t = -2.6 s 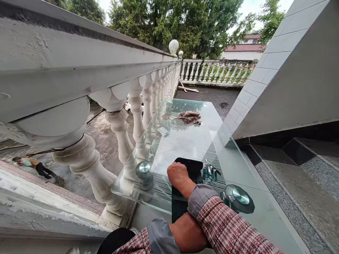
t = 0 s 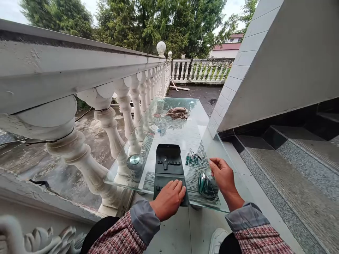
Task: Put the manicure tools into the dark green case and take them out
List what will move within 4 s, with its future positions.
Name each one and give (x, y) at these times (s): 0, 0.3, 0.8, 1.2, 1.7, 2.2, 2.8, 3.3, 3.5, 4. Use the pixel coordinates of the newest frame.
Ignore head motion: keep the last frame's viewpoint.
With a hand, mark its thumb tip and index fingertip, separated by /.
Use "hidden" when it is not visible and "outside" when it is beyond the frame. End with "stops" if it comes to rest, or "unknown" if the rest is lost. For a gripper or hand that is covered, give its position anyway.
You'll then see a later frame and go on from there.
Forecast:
slim green-handled manicure tool: hidden hidden hidden (193, 177) (164, 175) (161, 181) (162, 185) stops
left hand: (182, 198)/(185, 188) (190, 215)/(192, 206) (189, 219)/(192, 212) (185, 209)/(190, 199) (187, 210)/(189, 205) (187, 210)/(189, 205) (184, 210)/(189, 204) (185, 207)/(192, 197) stops
right hand: (209, 162)/(207, 161) (200, 175)/(203, 175) (202, 175)/(200, 171) (195, 173)/(193, 170) (167, 168)/(164, 165) (161, 169)/(159, 172) (160, 174)/(161, 178) (203, 165)/(203, 166) (211, 175)/(216, 180) (214, 182)/(215, 187)

